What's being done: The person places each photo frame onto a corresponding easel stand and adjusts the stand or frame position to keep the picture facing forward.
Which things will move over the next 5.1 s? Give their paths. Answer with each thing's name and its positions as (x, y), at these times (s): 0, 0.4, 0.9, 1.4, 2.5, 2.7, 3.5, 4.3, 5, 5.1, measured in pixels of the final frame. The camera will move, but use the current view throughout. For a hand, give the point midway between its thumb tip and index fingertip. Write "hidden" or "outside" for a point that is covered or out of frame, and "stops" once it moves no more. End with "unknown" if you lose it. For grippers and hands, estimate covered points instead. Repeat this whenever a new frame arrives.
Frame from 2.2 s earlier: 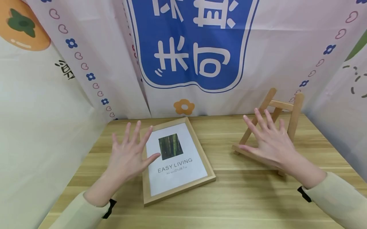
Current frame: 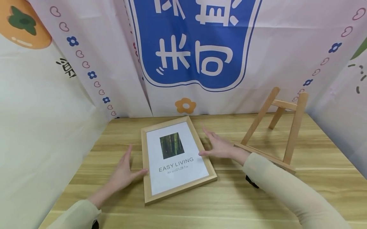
wooden photo frame with bamboo picture: (176, 158) (176, 158) (176, 158) (176, 158) (175, 157) (174, 157) (176, 141) (194, 116) (236, 107) (245, 104)
left hand: (135, 157) (137, 160) (142, 161) (142, 160) (140, 160) (139, 160) (140, 148) (155, 129) (189, 112) (197, 109)
right hand: (196, 140) (195, 143) (194, 146) (193, 146) (193, 145) (193, 145) (202, 136) (228, 119) (270, 119) (279, 119)

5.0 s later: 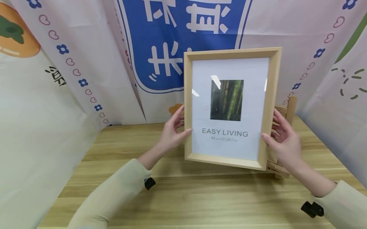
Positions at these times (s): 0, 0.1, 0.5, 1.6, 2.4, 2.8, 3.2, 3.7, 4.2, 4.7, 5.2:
wooden photo frame with bamboo picture: (228, 111) (237, 108) (258, 103) (280, 109) (279, 111) (279, 110) (280, 110) (281, 111) (281, 111) (281, 111) (274, 110)
small wooden easel stand: (276, 140) (276, 140) (276, 140) (276, 140) (276, 140) (276, 140) (276, 140) (276, 140) (276, 140) (260, 159) (255, 159)
left hand: (183, 117) (190, 114) (208, 105) (229, 108) (228, 109) (229, 109) (230, 109) (229, 114) (225, 132) (226, 136) (222, 136)
right hand: (262, 122) (270, 121) (291, 120) (310, 129) (308, 132) (309, 131) (310, 130) (310, 132) (296, 155) (290, 158) (286, 154)

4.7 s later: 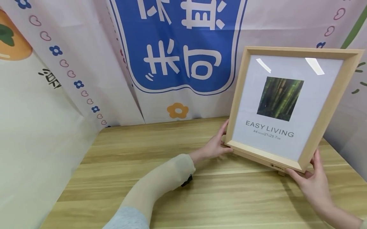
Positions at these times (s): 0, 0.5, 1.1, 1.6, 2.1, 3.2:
wooden photo frame with bamboo picture: (282, 109) (274, 107) (244, 104) (223, 104) (207, 104) (206, 104)
small wooden easel stand: (260, 160) (256, 160) (236, 155) (221, 155) (208, 155) (207, 154)
left hand: (225, 135) (222, 135) (201, 137) (186, 140) (174, 143) (173, 141)
right hand: (291, 157) (288, 153) (262, 144) (246, 140) (232, 138) (231, 138)

